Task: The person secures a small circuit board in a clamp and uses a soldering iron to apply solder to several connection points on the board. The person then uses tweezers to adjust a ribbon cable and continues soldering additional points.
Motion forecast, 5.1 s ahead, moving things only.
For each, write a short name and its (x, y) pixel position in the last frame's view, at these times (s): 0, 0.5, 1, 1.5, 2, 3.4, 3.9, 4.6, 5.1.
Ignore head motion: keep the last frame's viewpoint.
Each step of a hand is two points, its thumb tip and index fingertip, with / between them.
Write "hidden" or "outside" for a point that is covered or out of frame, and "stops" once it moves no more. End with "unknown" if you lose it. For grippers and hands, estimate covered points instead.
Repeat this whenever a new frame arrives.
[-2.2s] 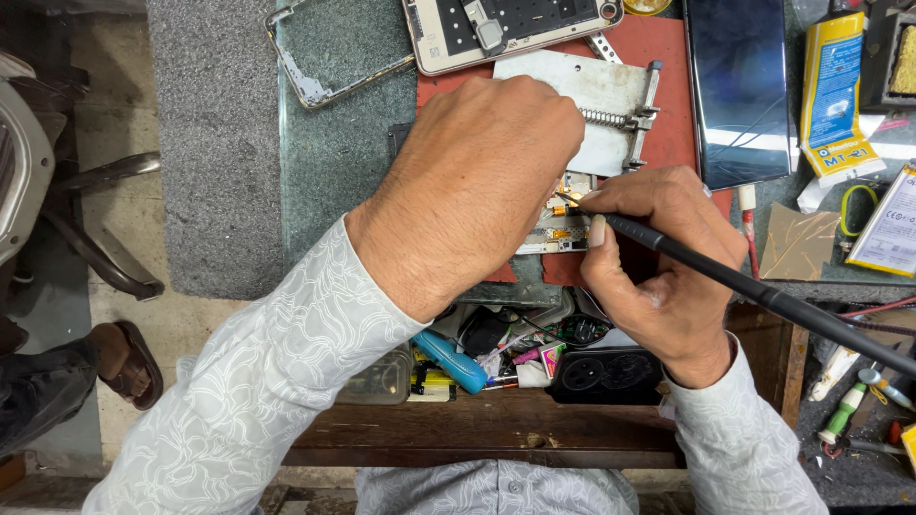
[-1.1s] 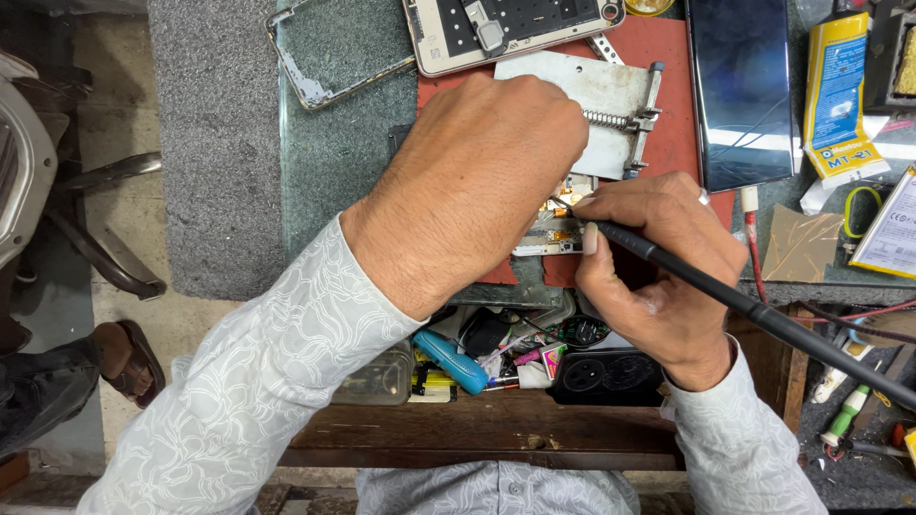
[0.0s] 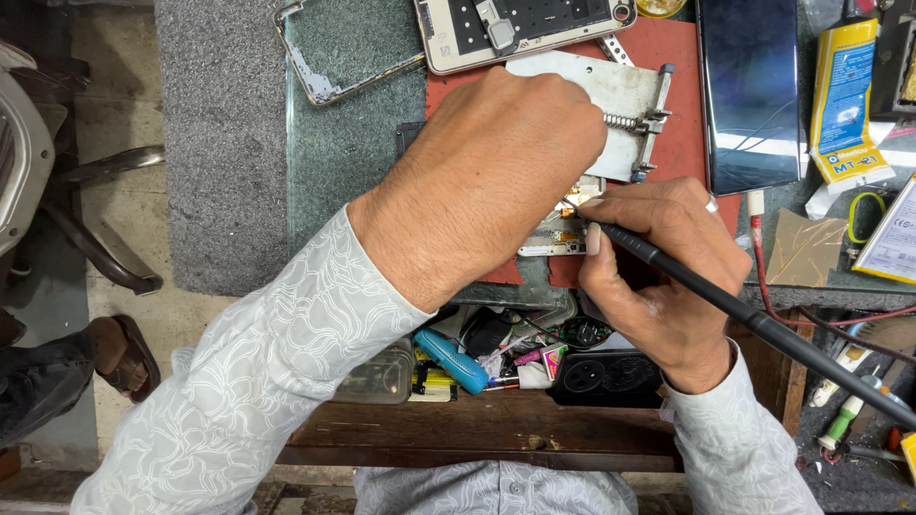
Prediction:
black soldering iron: (723, 300) (718, 309) (718, 308) (718, 312) (726, 295) (747, 280) (779, 269) (765, 285) (755, 300)
small orange flex circuit board: (570, 202) (572, 203) (572, 202) (571, 204) (574, 202) (577, 201) (588, 216) (589, 240) (577, 241)
left hand: (561, 166)/(569, 153) (569, 163)/(565, 158) (571, 161)/(566, 157) (573, 163)/(571, 156) (569, 162)/(570, 151) (568, 170)/(573, 157) (561, 226)/(567, 182) (548, 249)/(558, 222) (526, 273)/(552, 236)
right hand: (590, 230)/(601, 207) (586, 227)/(600, 203) (587, 230)/(600, 206) (587, 230)/(601, 206) (607, 225)/(620, 210) (634, 215)/(643, 205) (666, 204)/(674, 183) (651, 204)/(660, 175) (641, 216)/(651, 190)

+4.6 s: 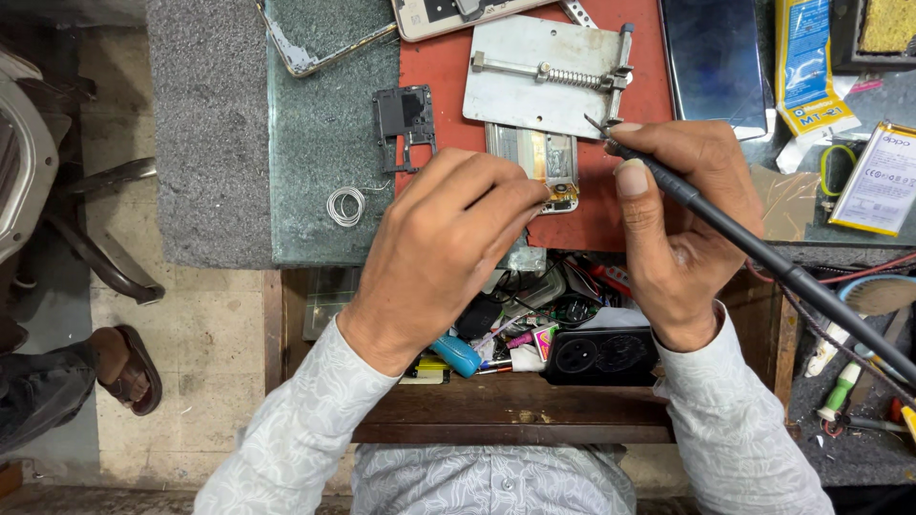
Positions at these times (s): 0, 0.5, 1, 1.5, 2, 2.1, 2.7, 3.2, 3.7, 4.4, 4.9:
black soldering iron: (737, 235) (728, 251) (730, 242) (722, 247) (724, 247) (723, 247) (723, 246) (725, 246) (726, 244) (866, 318) (832, 219)
left hand: (526, 216)/(534, 188) (508, 244)/(531, 205) (507, 254)/(526, 213) (508, 254)/(523, 223) (512, 248)/(531, 223) (512, 246)/(530, 222) (514, 244)/(523, 227) (515, 244)/(518, 237) (514, 241)/(519, 235) (495, 240)/(519, 214) (493, 250)/(516, 217)
right hand: (623, 163)/(631, 136) (613, 176)/(623, 152) (606, 208)/(613, 214) (599, 211)/(613, 222) (599, 214)/(610, 220) (599, 215)/(610, 222) (599, 213)/(608, 219) (599, 213)/(609, 218) (592, 213)/(602, 214) (885, 196)/(886, 179) (808, 122)/(830, 99)

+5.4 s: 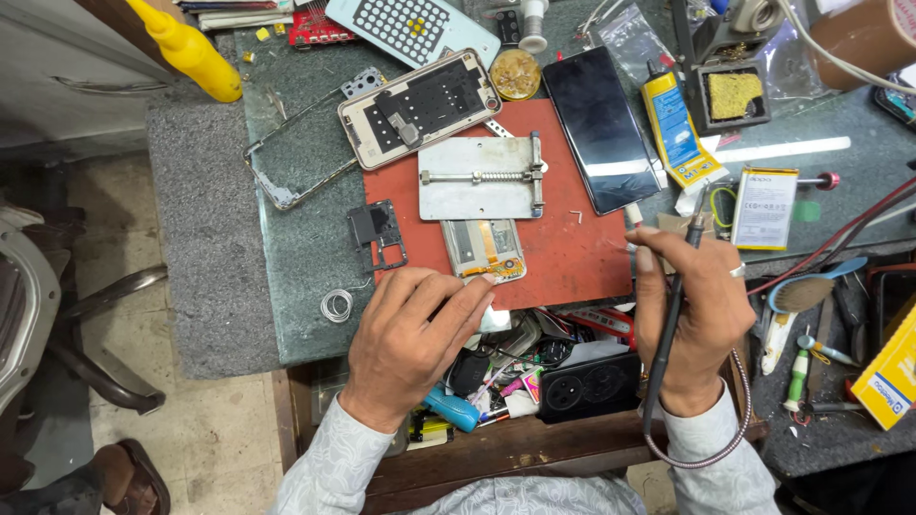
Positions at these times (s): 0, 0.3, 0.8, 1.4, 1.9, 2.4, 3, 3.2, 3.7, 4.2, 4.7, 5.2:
black soldering iron: (673, 308) (623, 258) (578, 201) (683, 262) (679, 364) (625, 340) (602, 326) (601, 327) (590, 328) (587, 323) (615, 324) (575, 318)
curved metal tweezers: (498, 129) (498, 129) (498, 129) (598, 142) (578, 287) (560, 283) (540, 284) (538, 280) (534, 271) (533, 270) (549, 271) (537, 268)
left hand: (482, 308)/(485, 277) (485, 299)/(485, 272) (486, 294)/(479, 264) (494, 290)/(479, 253) (499, 287)/(485, 258) (498, 288)/(490, 271) (494, 284)/(481, 265) (492, 282)/(481, 266) (494, 285)/(505, 253) (490, 297)/(499, 267) stops
right hand: (641, 241)/(644, 229) (596, 205)/(599, 186) (546, 161)/(557, 144) (655, 195)/(668, 189) (644, 312)/(650, 326) (600, 309)/(594, 293) (568, 295)/(575, 286) (566, 293)/(573, 284) (563, 293)/(561, 280) (563, 296)/(561, 281) (569, 286)/(576, 249) (543, 280)/(554, 258)

